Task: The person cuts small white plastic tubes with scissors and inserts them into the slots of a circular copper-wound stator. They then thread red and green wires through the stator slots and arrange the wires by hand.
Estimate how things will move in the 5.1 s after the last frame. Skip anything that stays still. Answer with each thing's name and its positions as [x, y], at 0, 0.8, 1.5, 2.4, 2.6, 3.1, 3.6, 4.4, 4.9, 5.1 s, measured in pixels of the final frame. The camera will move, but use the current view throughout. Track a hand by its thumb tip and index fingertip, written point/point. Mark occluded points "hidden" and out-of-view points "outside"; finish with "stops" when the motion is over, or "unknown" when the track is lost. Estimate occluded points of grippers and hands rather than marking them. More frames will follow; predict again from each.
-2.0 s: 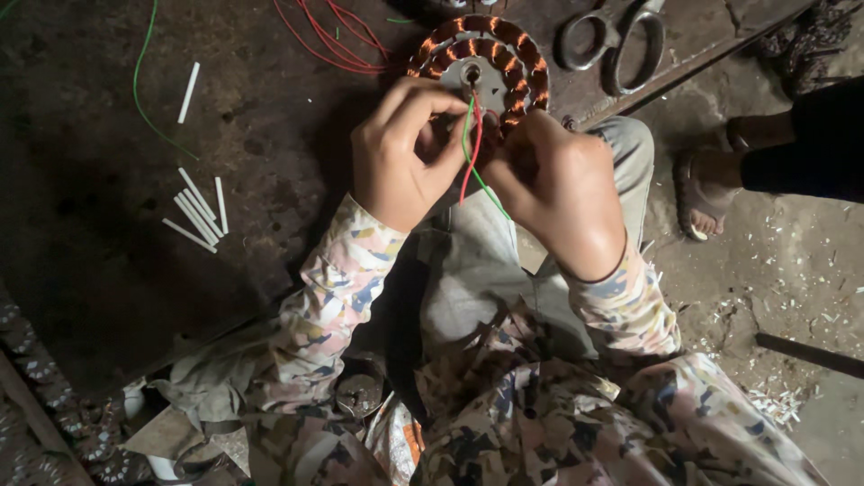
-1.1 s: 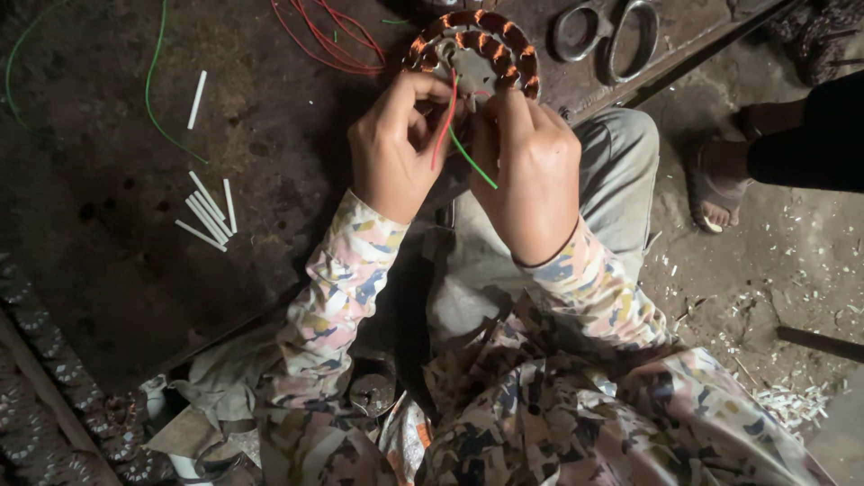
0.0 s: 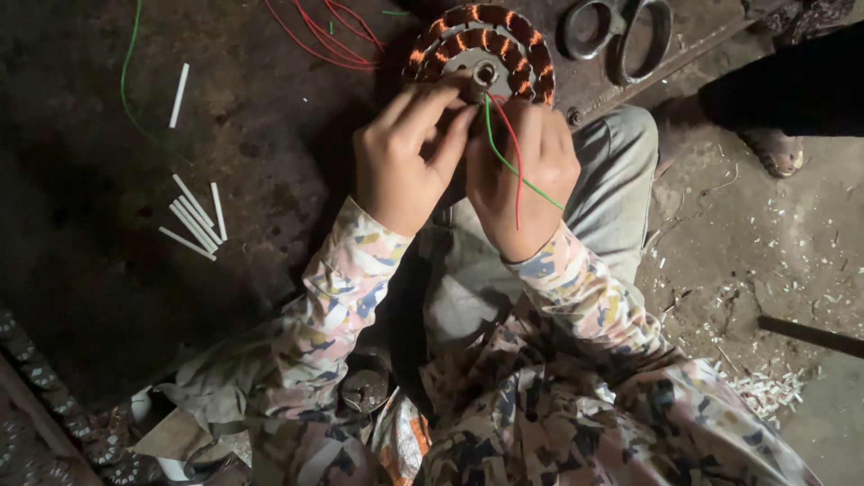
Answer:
copper-wound stator: [478, 73] [483, 71] [491, 69] [505, 63] [494, 63] [486, 70] [487, 66] [504, 66] [515, 66] [519, 68]
red lead wire: [517, 154] [525, 153] hidden [497, 149] [513, 147] [529, 165] [521, 156] [516, 157] [503, 161] [505, 163]
green lead wire: [506, 162] [509, 158] hidden [491, 133] [500, 147] [520, 172] [514, 160] [511, 157] [505, 161] [503, 166]
left hand: [467, 111]/[464, 78] [466, 118]/[470, 75] [445, 115]/[444, 98] [465, 92]/[465, 74] [468, 104]/[471, 86] [476, 112]/[475, 93] [475, 110]/[477, 83] stops
right hand: [484, 132]/[496, 104] [489, 134]/[511, 114] [479, 147]/[507, 123] [494, 137]/[525, 95] [495, 142]/[512, 119] [493, 137]/[501, 106] [493, 138]/[506, 104] [508, 142]/[519, 103] [489, 139]/[508, 120] [502, 140]/[516, 111]

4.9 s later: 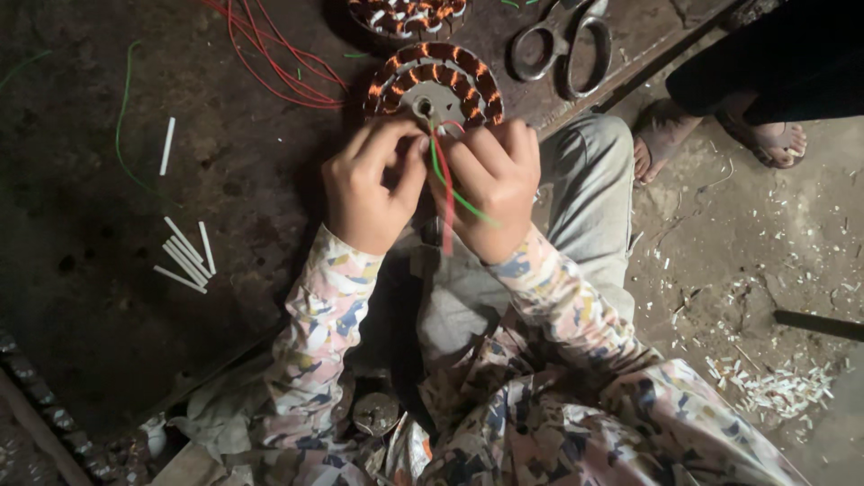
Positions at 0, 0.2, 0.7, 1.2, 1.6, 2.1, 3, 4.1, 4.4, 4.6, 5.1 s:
copper-wound stator: [433, 103] [436, 105] [437, 110] [435, 116] [435, 116] [435, 116] [428, 117] stops
red lead wire: [447, 186] [447, 188] [442, 192] [436, 194] [439, 193] [433, 195] stops
green lead wire: [448, 186] [446, 191] [446, 194] [443, 199] [447, 193] [440, 196] stops
left hand: [419, 141]/[416, 126] [416, 142]/[414, 121] [425, 142]/[418, 129] [420, 159]/[423, 151] [402, 136]/[394, 129] [415, 152]/[412, 140] [416, 149]/[404, 129] [427, 154]/[407, 126] [426, 152]/[408, 126] stops
right hand: [432, 169]/[441, 149] [443, 167]/[444, 141] [453, 154]/[460, 139] [449, 189]/[454, 174] [450, 191]/[455, 165] [457, 175]/[465, 162] [471, 180]/[482, 169] [464, 183]/[472, 171] [464, 179]/[471, 168] [463, 170]/[470, 162] [452, 180]/[458, 163]

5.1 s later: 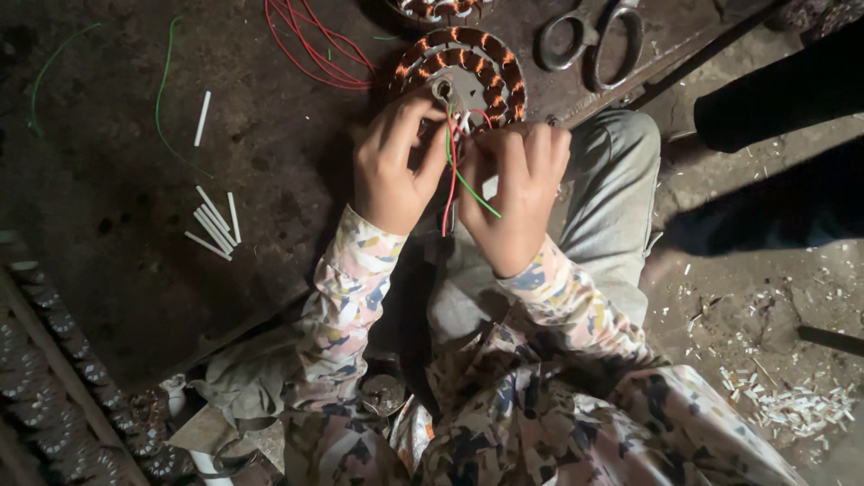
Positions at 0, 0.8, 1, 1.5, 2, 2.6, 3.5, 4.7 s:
left hand: [446, 126]/[437, 100] [442, 127]/[434, 102] [437, 124]/[434, 100] [433, 132]/[437, 104] [434, 130]/[437, 111] [430, 135]/[434, 107] stops
right hand: [475, 156]/[483, 138] [446, 143]/[471, 117] [448, 145]/[465, 117] [457, 155]/[471, 137] [465, 152]/[472, 133] [474, 147]/[480, 130] [444, 140]/[466, 111] [453, 151]/[467, 134]

